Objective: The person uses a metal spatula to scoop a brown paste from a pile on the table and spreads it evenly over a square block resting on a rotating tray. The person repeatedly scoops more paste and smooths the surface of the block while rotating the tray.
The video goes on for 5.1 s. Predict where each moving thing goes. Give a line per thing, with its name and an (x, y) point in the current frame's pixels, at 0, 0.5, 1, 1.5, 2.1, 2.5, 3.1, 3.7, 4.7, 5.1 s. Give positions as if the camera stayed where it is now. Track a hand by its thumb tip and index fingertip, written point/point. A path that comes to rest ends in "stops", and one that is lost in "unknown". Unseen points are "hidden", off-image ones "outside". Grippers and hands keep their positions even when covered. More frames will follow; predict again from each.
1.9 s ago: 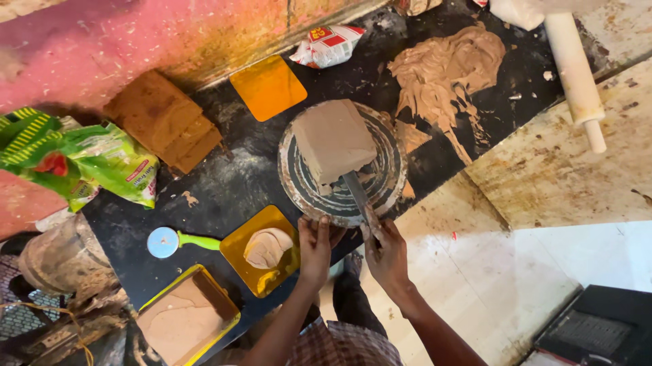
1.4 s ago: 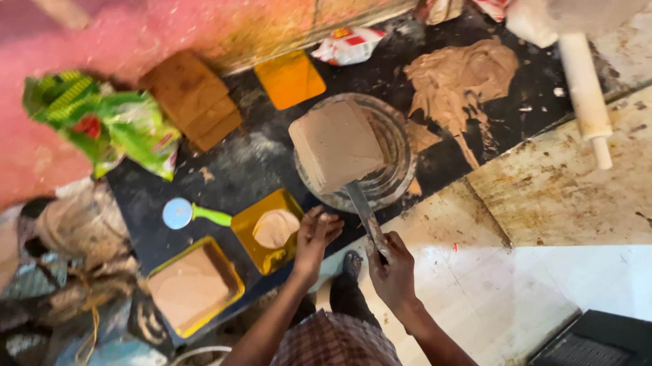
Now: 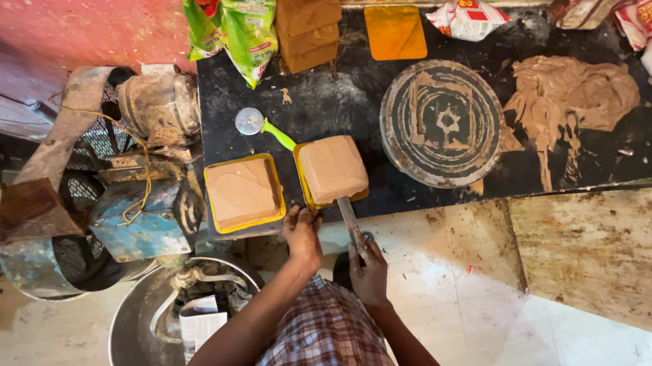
long metal spatula with wooden handle: (356, 232) (356, 234) (350, 232) (353, 234) (389, 302) (436, 296) (430, 262) (424, 246) (422, 226) (426, 223)
chocolate-frosted square cake: (332, 169) (332, 168) (329, 172) (329, 172) (332, 175) (331, 183) (323, 192) (210, 109) (210, 112) (207, 116)
square gold cake board: (328, 175) (332, 175) (329, 177) (329, 176) (330, 178) (330, 184) (323, 188) (211, 112) (216, 118) (211, 121)
left hand: (306, 211)/(298, 207) (316, 206)/(312, 200) (313, 203)/(313, 198) (311, 204)/(314, 199) (313, 206)/(313, 198) (309, 218)/(305, 203) (290, 222)/(291, 203) (177, 143)/(178, 129) (180, 151)/(183, 139) (178, 149)/(182, 139)
right hand: (352, 247)/(355, 229) (352, 253)/(356, 228) (347, 255)/(350, 229) (355, 262)/(359, 256) (394, 340)/(395, 308) (427, 327)/(437, 310) (422, 293)/(430, 274) (417, 276)/(423, 265) (414, 258)/(422, 246) (418, 258)/(426, 242)

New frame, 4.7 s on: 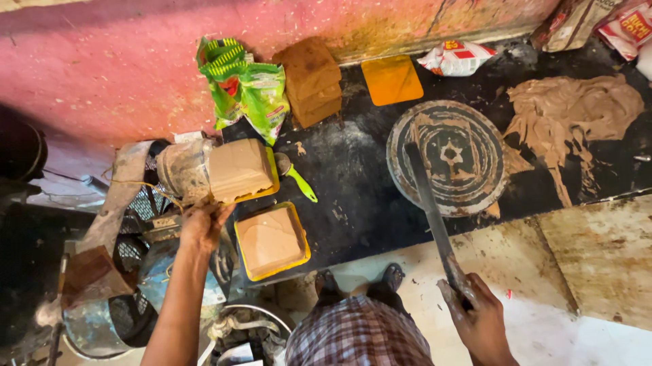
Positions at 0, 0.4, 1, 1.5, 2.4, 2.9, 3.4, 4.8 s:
long metal spatula with wooden handle: (448, 259) (452, 256) (454, 261) (480, 264) (479, 227) (472, 234) (473, 240) (457, 234)
round metal cake turntable: (446, 158) (446, 158) (446, 158) (446, 158) (445, 164) (438, 163) (437, 171) (432, 178)
chocolate-frosted square cake: (239, 170) (236, 173) (245, 173) (239, 186) stops
square gold cake board: (244, 174) (240, 177) (250, 179) (245, 196) stops
left hand: (216, 207)/(217, 196) (213, 206)/(216, 196) (223, 211)/(228, 200) (239, 160)/(229, 143) (417, 234)/(414, 225) (431, 237)/(425, 227) (432, 253)/(437, 249) (382, 225)/(400, 218)
right hand: (445, 292)/(451, 279) (449, 292)/(454, 275) (450, 294)/(453, 279) (473, 299)/(480, 285) (486, 246)/(484, 226) (478, 249)/(481, 224) (475, 252)/(477, 228) (456, 256)/(467, 227)

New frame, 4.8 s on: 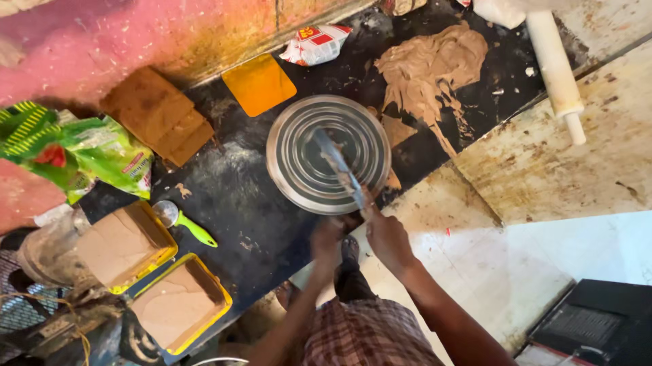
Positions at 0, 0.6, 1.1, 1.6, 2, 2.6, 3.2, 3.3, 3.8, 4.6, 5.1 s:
long metal spatula with wooden handle: (363, 203) (405, 196) (494, 153) (502, 148) (455, 174) (448, 158) (473, 154) (490, 152) (453, 136) (434, 179) (452, 145)
round metal cake turntable: (328, 155) (323, 149) (343, 142) (343, 142) (343, 142) (343, 142) (343, 142) (343, 142) (343, 142) (312, 159) (315, 155)
triangular serrated icing scraper: (397, 130) (397, 130) (397, 130) (412, 114) (372, 65) (352, 69) stops
left hand: (298, 216)/(312, 204) (287, 181)/(295, 183) (328, 164)/(321, 152) (413, 128)/(414, 114) (372, 65)/(367, 66) (499, 152)/(491, 149) (472, 120)/(466, 106) (492, 108)/(487, 93) (292, 135)/(265, 119) (253, 183)/(221, 185) (255, 174)/(222, 177)
right hand: (368, 225)/(369, 193) (412, 214)/(407, 204) (493, 154)/(488, 160) (499, 150)/(505, 135) (457, 186)/(456, 177) (457, 180)/(450, 161) (475, 164)/(475, 150) (485, 160)/(486, 147) (450, 142)/(451, 133) (441, 191)/(432, 174) (463, 167)/(457, 146)

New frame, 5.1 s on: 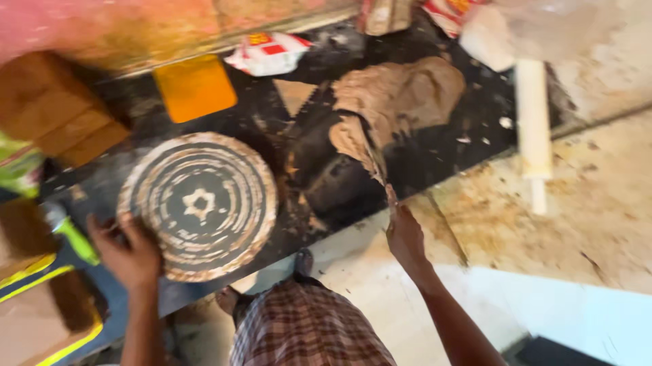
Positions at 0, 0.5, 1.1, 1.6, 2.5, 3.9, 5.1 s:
long metal spatula with wooden handle: (390, 195) (345, 196) (379, 223) (358, 218) (359, 214) (257, 209) (431, 255)
left hand: (130, 217)/(92, 216) (132, 215)/(97, 217) (133, 217)/(102, 218) (109, 246)/(87, 241) (198, 252)/(198, 234) (223, 286)/(224, 285) outside
right hand: (397, 222)/(395, 198) (349, 203)/(350, 199) (389, 243)/(386, 221) (366, 232)/(362, 206) (362, 227)/(358, 224) (413, 143)/(418, 136) (424, 254)/(423, 255)

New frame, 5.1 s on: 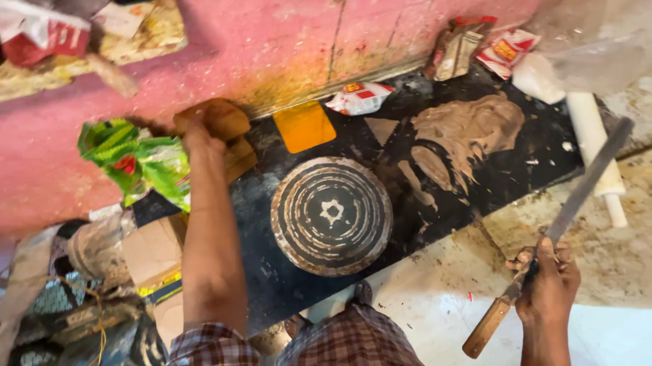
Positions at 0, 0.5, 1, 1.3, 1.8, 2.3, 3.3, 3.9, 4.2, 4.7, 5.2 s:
long metal spatula with wooden handle: (550, 239) (521, 241) (459, 215) (462, 226) (485, 227) (452, 240) (382, 258) (393, 251) (389, 289) (388, 288) (368, 263)
round metal cake turntable: (331, 216) (331, 216) (331, 216) (331, 216) (335, 204) (329, 208) (318, 209) stops
square brown sponge cake block: (216, 122) (263, 137) (327, 209) (322, 209) stops
left hand: (191, 106)/(197, 101) (261, 145)/(251, 137) (333, 221)/(293, 211) (284, 223)/(250, 224) (275, 237)/(284, 247) (277, 246)/(285, 249) (292, 255)/(286, 248) stops
right hand: (544, 238)/(541, 240) (514, 247)/(511, 258) (457, 223)/(464, 206) (465, 235)/(462, 217) (491, 249)/(489, 224) (454, 242)/(444, 232) (388, 281)/(378, 261) (396, 266)/(387, 247) (389, 304)/(390, 296) (388, 300)/(385, 286) (375, 279)/(367, 268)

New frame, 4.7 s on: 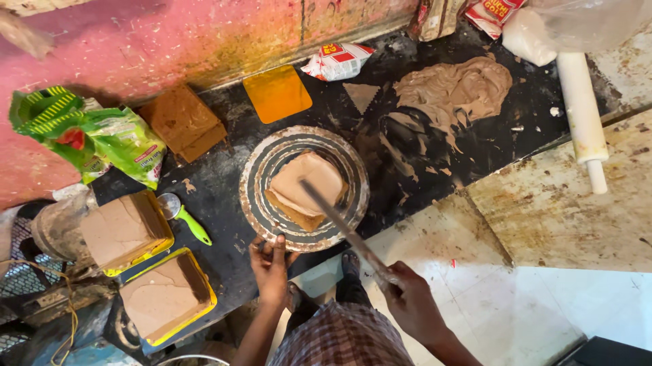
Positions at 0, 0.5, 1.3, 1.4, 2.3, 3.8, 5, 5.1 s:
long metal spatula with wooden handle: (381, 268) (360, 245) (401, 255) (388, 265) (380, 259) (389, 276) (462, 187) (423, 203)
left hand: (280, 240)/(270, 234) (278, 242)/(268, 235) (278, 242)/(266, 236) (278, 242)/(266, 235) (279, 239)/(270, 233) (274, 237)/(265, 232) (283, 260)/(279, 250) (289, 257)/(282, 246)
right hand: (381, 281)/(377, 267) (367, 262)/(358, 250) (401, 271)/(399, 266) (389, 279)/(387, 276) (383, 276)/(378, 269) (401, 290)/(397, 285) (460, 197)/(459, 197) (426, 209)/(424, 202)

